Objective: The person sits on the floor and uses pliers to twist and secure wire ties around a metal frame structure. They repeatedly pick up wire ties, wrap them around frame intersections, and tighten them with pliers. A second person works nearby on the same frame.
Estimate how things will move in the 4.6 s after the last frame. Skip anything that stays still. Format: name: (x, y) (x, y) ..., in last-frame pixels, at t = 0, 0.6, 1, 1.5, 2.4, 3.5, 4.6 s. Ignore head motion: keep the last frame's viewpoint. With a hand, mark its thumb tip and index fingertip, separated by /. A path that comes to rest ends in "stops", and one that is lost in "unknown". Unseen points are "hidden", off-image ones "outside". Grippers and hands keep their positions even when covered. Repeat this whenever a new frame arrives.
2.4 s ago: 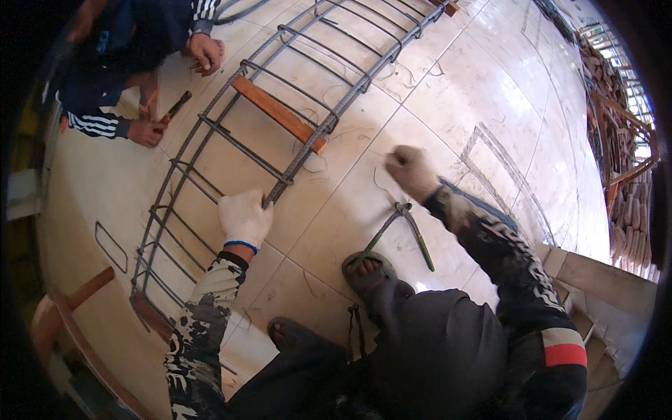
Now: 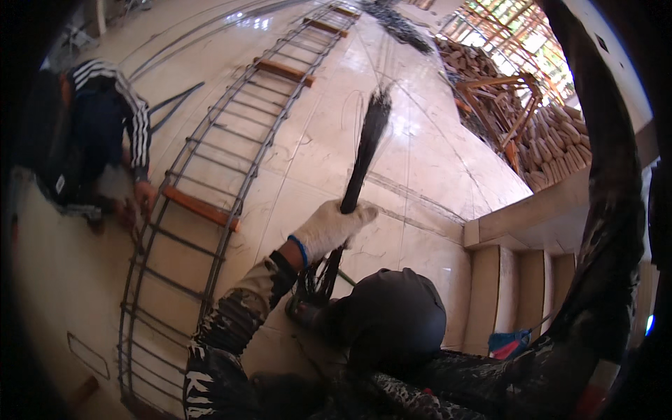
bundle of dark tie wire: (350, 199) (282, 183) (290, 161) (337, 206) (304, 148) stops
thin wire tie: hidden (320, 201) hidden hidden (257, 227) (168, 246) (167, 254)
left hand: (374, 203)/(365, 222) (274, 147)/(295, 165) (270, 126)/(285, 140) (345, 182)/(344, 196) (227, 254)/(237, 272) (167, 253)/(187, 251) (165, 269)/(182, 300)
right hand: outside (335, 222)/(328, 233) (408, 255)/(405, 267) (490, 309)/(490, 310) (294, 207)/(296, 210) (141, 201)/(138, 207) (147, 182)/(148, 178)

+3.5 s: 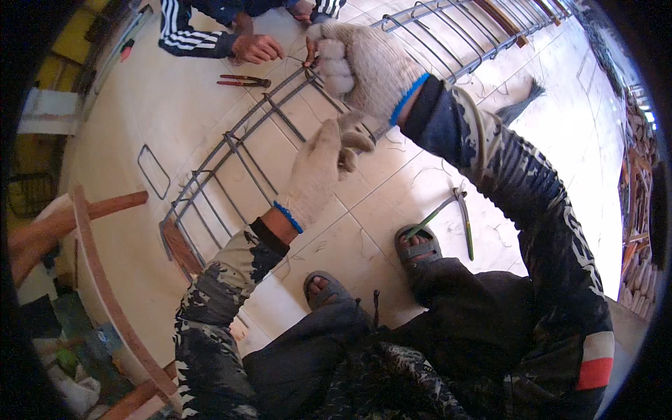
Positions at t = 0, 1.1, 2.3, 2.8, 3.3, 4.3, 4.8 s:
thin wire tie: (334, 105) (331, 115) (308, 132) (321, 143) (345, 211) (395, 205) (435, 149)
left hand: (327, 111)/(352, 122) (315, 130)/(314, 176) (287, 117)/(305, 127) (310, 158)/(308, 176) (338, 225)/(333, 227) (375, 172)/(358, 174) (378, 139)/(374, 151)
right hand: (324, 36)/(318, 41) (351, 17)/(354, 14) (325, 121)/(322, 135) (348, 162)/(356, 128) (373, 206)/(369, 198) (421, 213)/(416, 214) (429, 172)/(428, 177)

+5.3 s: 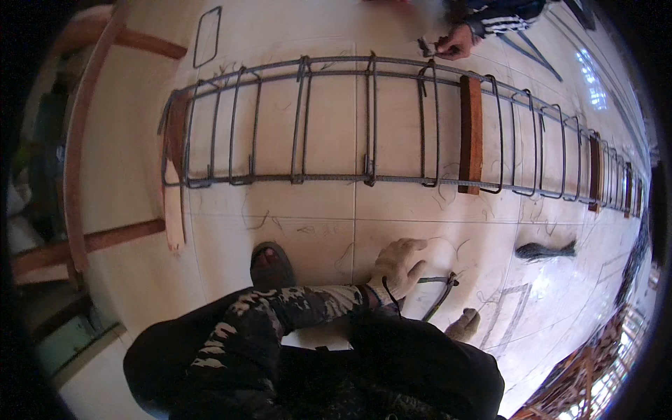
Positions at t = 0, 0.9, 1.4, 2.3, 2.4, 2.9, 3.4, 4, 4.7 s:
green-handled pliers: (436, 292) (438, 275) (403, 243) (407, 226) (406, 226) (395, 226) (385, 237) (488, 209) (481, 264)
left hand: (421, 258)/(417, 237) (415, 273)/(406, 271) (432, 157)/(410, 147) (429, 157)/(422, 157) (427, 158)/(422, 157) (430, 159)/(425, 158) (431, 161)/(425, 160) (432, 161)/(425, 162) (430, 154)/(422, 160)
right hand: (465, 305)/(461, 308) (430, 274)/(430, 262) (395, 268)/(386, 259) (401, 239)/(389, 233) (406, 235)/(394, 230) (402, 237)/(390, 229) (392, 263)/(383, 249) (488, 224)/(481, 214) (485, 272)/(480, 271)

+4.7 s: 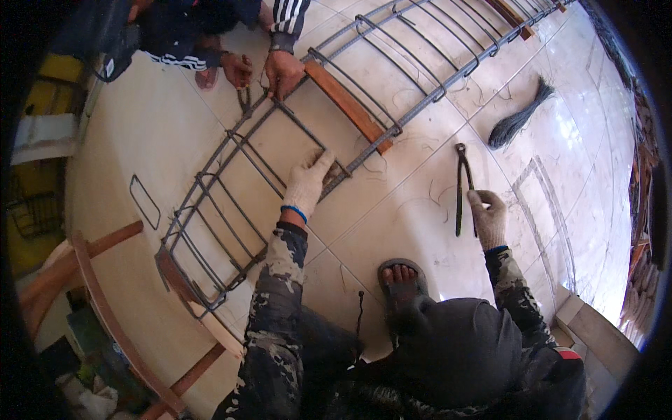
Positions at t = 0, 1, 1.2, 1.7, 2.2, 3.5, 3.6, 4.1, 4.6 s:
thin wire tie: hidden (366, 211) (374, 240) (368, 250) (362, 232) (347, 180) (348, 179) (352, 180) (339, 174)
left hand: (331, 151)/(334, 159) (316, 179)/(306, 181) (339, 210)/(353, 212) (345, 204)/(341, 221) (340, 169)/(335, 166) (322, 152)/(328, 164) (329, 155)/(330, 163) (345, 167)/(334, 170) (345, 182)/(339, 184)
right hand: (476, 191)/(473, 191) (378, 225)/(379, 227) (378, 247)/(379, 248) (380, 259)/(383, 263) (375, 244)/(380, 251) (357, 193)/(361, 193) (357, 194)/(359, 192) (370, 181)/(368, 182) (339, 156)/(338, 153)

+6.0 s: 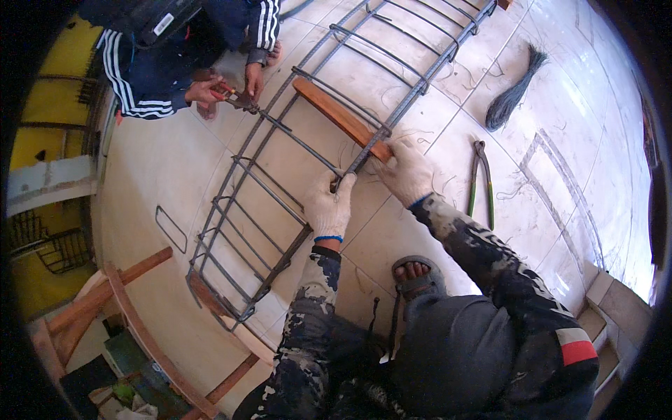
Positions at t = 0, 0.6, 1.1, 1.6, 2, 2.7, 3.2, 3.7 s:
reddish-brown wooden block: (343, 119) (340, 127) (337, 136) (341, 134) (338, 138) (337, 128) stops
left hand: (351, 175)/(340, 177) (347, 176)/(339, 179) (348, 178)/(338, 179) (350, 177)/(342, 180) (349, 176)/(341, 180) (349, 176)/(340, 178) (335, 173)/(339, 179) (331, 173)/(336, 178)
right hand: (379, 164)/(391, 151) (369, 168)/(392, 158) (376, 171)/(389, 158) (382, 178)/(390, 162) (383, 174)/(388, 157) (378, 160)/(387, 145) (372, 193)/(364, 172) (352, 183)/(341, 169)

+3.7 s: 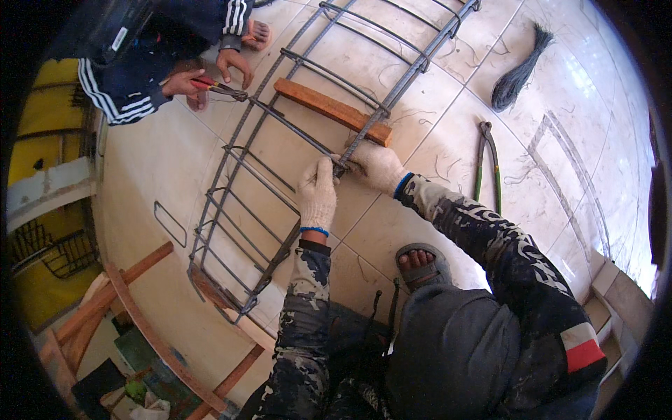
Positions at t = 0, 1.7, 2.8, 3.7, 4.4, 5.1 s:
thin wire tie: (339, 165) (358, 166) (348, 165) (348, 168) (346, 175) hidden
left hand: (332, 156)/(338, 161) (343, 157)/(345, 162) (341, 177)/(338, 167) (334, 155)/(342, 155) (346, 185)/(347, 181) (339, 171)/(334, 170)
right hand: (355, 166)/(344, 152) (372, 164)/(380, 167) (348, 163)/(353, 167) (348, 177)/(344, 187) (348, 166)/(349, 162) (468, 164)/(476, 156)

